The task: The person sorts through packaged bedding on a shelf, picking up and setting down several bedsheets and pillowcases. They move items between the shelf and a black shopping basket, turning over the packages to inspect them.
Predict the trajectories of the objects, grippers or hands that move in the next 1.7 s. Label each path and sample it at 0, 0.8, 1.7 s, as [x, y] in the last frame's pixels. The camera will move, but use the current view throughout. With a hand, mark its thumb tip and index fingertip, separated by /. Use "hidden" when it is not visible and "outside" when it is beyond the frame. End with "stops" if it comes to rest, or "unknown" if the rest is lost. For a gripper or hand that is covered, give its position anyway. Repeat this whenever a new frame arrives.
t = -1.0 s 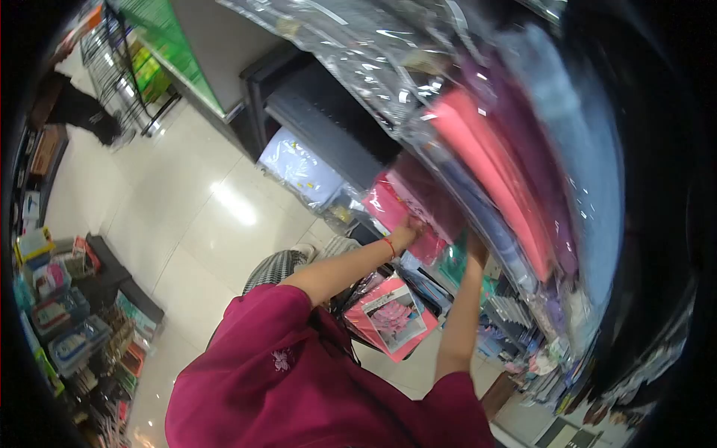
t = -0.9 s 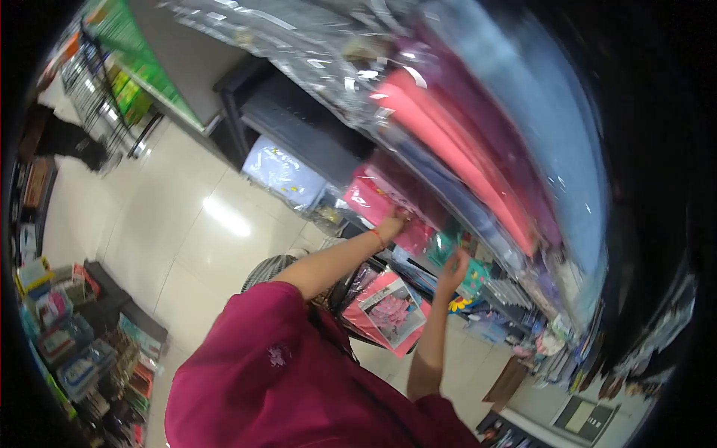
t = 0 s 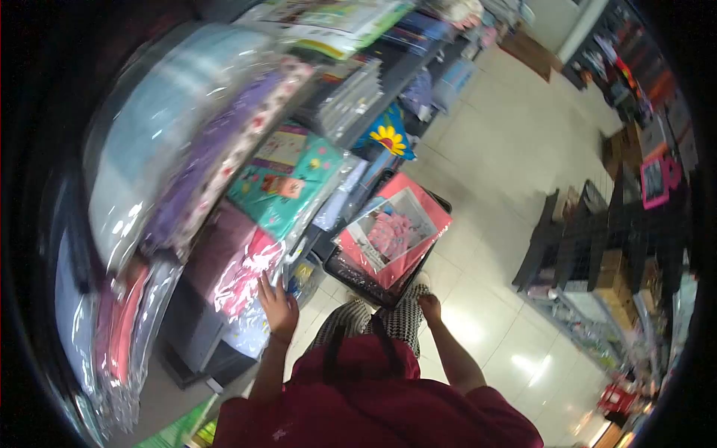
coral-pink packaged bedsheet with photo label: [393, 231] [392, 234] [432, 250]
left hand: [291, 297]/[281, 276] [369, 328]/[359, 314] [354, 296]/[386, 296]
right hand: [421, 299]/[420, 297] [440, 217]/[447, 212] [462, 336]/[449, 322]

